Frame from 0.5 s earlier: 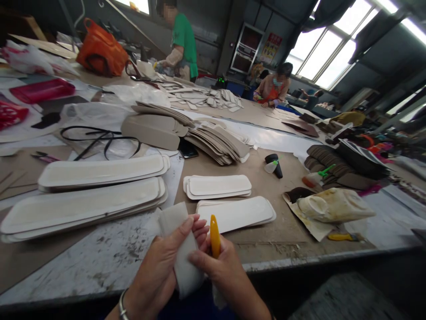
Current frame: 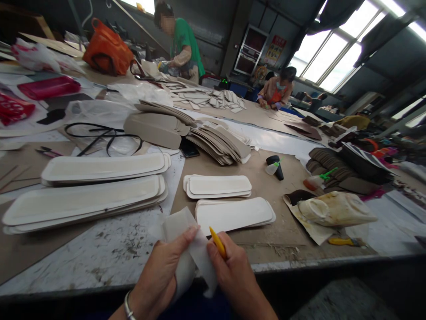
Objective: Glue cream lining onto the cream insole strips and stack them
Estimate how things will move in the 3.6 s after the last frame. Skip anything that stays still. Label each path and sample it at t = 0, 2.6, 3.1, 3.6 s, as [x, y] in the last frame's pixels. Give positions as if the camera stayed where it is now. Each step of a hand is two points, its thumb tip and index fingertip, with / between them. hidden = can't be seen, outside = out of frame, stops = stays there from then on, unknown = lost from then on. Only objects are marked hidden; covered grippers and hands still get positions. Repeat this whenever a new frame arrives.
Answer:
yellow-handled glue brush: [219, 244] [259, 207] [265, 206] [281, 214]
bunch of cream lining strips: [178, 238] hidden hidden [182, 216]
thin cream lining strip: [202, 258] [211, 224] [212, 225] [224, 221]
right hand: [205, 246]/[209, 256] [256, 211]/[259, 213] [262, 211]/[268, 214] [274, 211]/[268, 212]

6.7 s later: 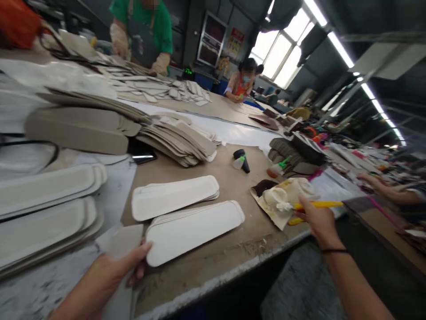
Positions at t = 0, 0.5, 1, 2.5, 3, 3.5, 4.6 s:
yellow-handled glue brush: [310, 205] [195, 231] [202, 230] [210, 285] [178, 272] [183, 269] [173, 229]
bunch of cream lining strips: [122, 249] [106, 278] [112, 273] [111, 284] [125, 311] [123, 304] [117, 267]
thin cream lining strip: hidden hidden hidden hidden hidden [147, 279] [198, 250]
left hand: [149, 239]/[137, 272] [147, 249]/[138, 266] [146, 248]/[142, 261] [152, 280]/[155, 284] [162, 308]/outside [160, 293]/[166, 278] [153, 251]/[142, 269]
right hand: [287, 194]/[295, 203] [185, 221]/[192, 228] [188, 224]/[197, 228] [194, 272]/[188, 283] [146, 286]/[158, 293] [158, 273]/[167, 284] [167, 241]/[172, 243]

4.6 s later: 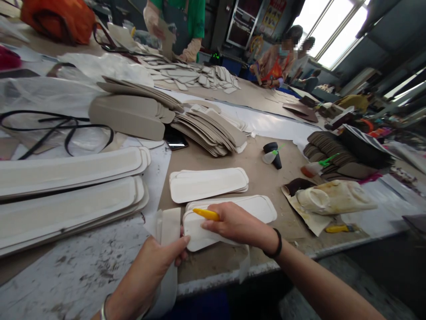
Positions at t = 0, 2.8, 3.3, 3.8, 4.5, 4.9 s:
yellow-handled glue brush: [209, 215] [308, 225] [300, 222] [273, 167] [233, 222] [260, 217]
bunch of cream lining strips: [168, 240] [161, 246] [154, 229] [149, 214] [166, 242] [167, 236]
cream insole strip: [230, 220] [233, 228] [221, 231] [210, 181] stops
thin cream lining strip: [233, 240] [233, 228] [221, 231] [210, 181] stops
left hand: [196, 233]/[187, 247] [189, 232]/[177, 243] unknown
right hand: [204, 225]/[207, 227] [283, 214]/[285, 219] [284, 215]/[285, 228] [258, 167]/[266, 176] [219, 213]/[224, 218] [250, 206]/[252, 212]

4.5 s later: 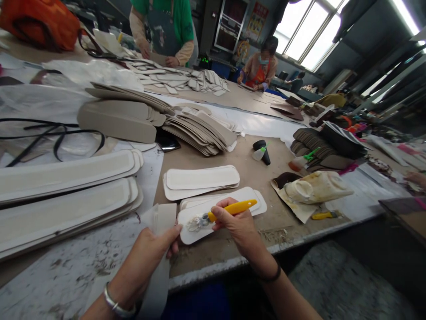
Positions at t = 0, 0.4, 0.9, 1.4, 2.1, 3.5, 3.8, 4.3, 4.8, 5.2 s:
yellow-handled glue brush: [224, 212] [250, 207] [281, 198] [245, 233] [228, 224] [210, 232] [245, 223] [206, 197] [198, 203] [253, 205]
bunch of cream lining strips: [162, 236] [163, 230] [162, 226] [160, 232] [156, 242] [162, 257] [160, 259] [165, 222] [168, 215] [164, 220]
thin cream lining strip: hidden hidden hidden hidden hidden [181, 239] [225, 270] [224, 224] [222, 225] [216, 217]
left hand: [189, 223]/[179, 245] [186, 224]/[173, 251] [183, 225]/[172, 251] unknown
right hand: [210, 205]/[216, 210] [239, 198]/[242, 204] [267, 188]/[267, 195] [232, 221]/[230, 224] [208, 216]/[206, 228] [184, 236]/[192, 240] [223, 218]/[227, 224] [201, 207]/[206, 211] [196, 211]/[200, 211] [246, 210]/[250, 215]

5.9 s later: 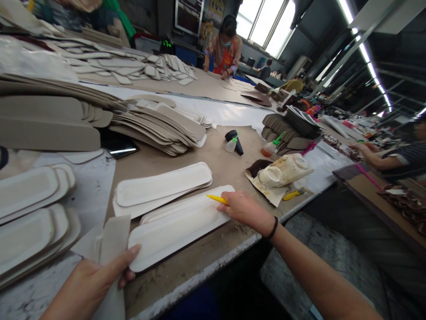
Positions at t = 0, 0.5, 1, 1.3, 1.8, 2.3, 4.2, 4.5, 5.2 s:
yellow-handled glue brush: [219, 200] [251, 200] [240, 212] [224, 168] [223, 155] [195, 218] [305, 171] [313, 184] [189, 229]
bunch of cream lining strips: [112, 247] [106, 250] [90, 253] [77, 256] [112, 251] [115, 258] hidden [116, 246] [110, 264]
cream insole strip: [181, 228] [182, 234] [173, 234] [163, 193] [164, 184] stops
thin cream lining strip: [181, 227] [182, 232] [176, 232] [165, 193] [164, 184] stops
right hand: [219, 206]/[222, 205] [237, 196]/[240, 210] [224, 203]/[233, 209] [204, 162]/[217, 169] [210, 156]/[218, 165] [187, 203]/[186, 213] [292, 170]/[290, 175] [294, 178]/[294, 185] [175, 223]/[185, 225]

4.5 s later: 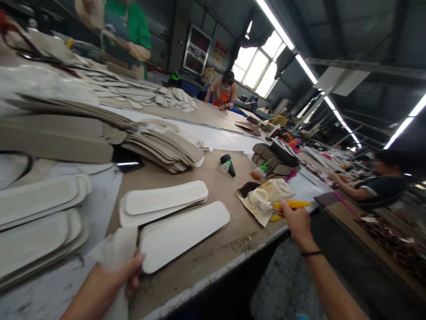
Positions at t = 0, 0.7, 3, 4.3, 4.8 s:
yellow-handled glue brush: [290, 205] [189, 236] [231, 235] [177, 262] [207, 245]
bunch of cream lining strips: [120, 252] [113, 269] hidden hidden hidden
thin cream lining strip: hidden hidden hidden [154, 264] [184, 252]
right hand: [275, 200]/[276, 205] [179, 229]/[184, 233] [221, 231]/[218, 229] [149, 277]/[165, 277] [185, 253]/[187, 252]

